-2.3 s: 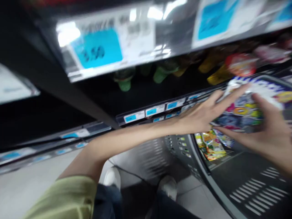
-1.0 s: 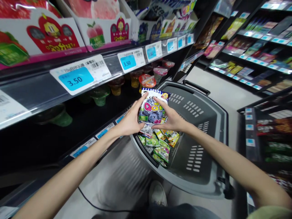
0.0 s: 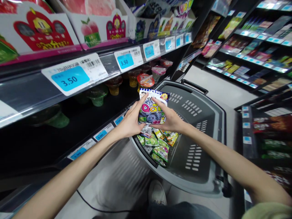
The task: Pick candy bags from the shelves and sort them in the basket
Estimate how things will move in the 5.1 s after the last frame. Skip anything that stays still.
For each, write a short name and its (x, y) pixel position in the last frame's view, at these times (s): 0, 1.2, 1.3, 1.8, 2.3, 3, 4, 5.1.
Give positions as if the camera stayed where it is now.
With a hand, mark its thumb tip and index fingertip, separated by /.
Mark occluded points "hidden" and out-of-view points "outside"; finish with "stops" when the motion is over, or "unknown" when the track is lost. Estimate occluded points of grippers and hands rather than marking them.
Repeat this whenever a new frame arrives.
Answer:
left hand: (145, 123)/(149, 94) (145, 122)/(149, 93) (145, 123)/(148, 93) (145, 123)/(147, 92) (150, 123)/(146, 90) (150, 123)/(146, 91) (147, 122)/(147, 91) (152, 124)/(148, 91)

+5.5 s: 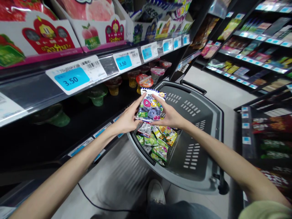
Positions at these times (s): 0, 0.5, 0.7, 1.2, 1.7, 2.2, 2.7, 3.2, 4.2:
purple and white blueberry QQ candy bag: (151, 106) (150, 107) (150, 108) (152, 107) (146, 108) (151, 110) (154, 114) (155, 114) (152, 120)
left hand: (146, 121)/(147, 93) (149, 123)/(148, 92) (148, 123)/(148, 93) (140, 120)/(149, 99) (143, 116)/(145, 103) (143, 115)/(142, 116) (147, 131)/(149, 109) (147, 130)/(149, 108) (143, 113)/(140, 119)
right hand: (151, 126)/(153, 94) (152, 126)/(152, 95) (152, 126)/(151, 95) (153, 126)/(154, 92) (166, 102)/(164, 85) (163, 100)/(164, 103) (160, 102)/(161, 103) (161, 101)/(163, 103) (152, 116)/(151, 112)

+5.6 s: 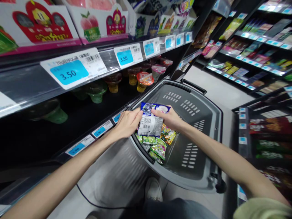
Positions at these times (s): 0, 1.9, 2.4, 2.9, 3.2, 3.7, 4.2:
purple and white blueberry QQ candy bag: (152, 119) (153, 118) (150, 120) (156, 112) (157, 115) stops
left hand: (143, 112)/(139, 119) (145, 124)/(152, 109) (145, 127)/(151, 110) (148, 125)/(152, 111) (148, 125)/(146, 99) (144, 126)/(154, 107) (141, 127)/(153, 111)

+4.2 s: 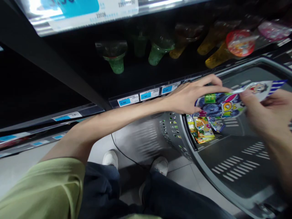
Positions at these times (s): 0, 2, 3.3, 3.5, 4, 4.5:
purple and white blueberry QQ candy bag: (233, 102) (234, 103) (247, 100) (248, 100) (246, 93) (267, 59)
left hand: (196, 106)/(231, 92) (208, 106)/(235, 91) (215, 90)/(212, 92) (212, 89)/(214, 90) (215, 101)/(229, 78) (253, 78)/(243, 76)
right hand: (240, 94)/(242, 95) (242, 92)/(239, 95) (283, 80)/(262, 85) (274, 83)/(263, 84) (259, 90)/(263, 102) outside

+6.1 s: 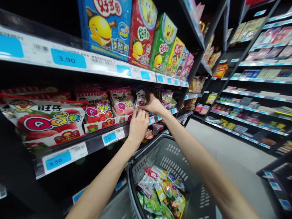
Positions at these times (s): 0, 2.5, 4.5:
left hand: (145, 118)/(145, 113) (144, 182)/(150, 173) (152, 178)/(151, 172)

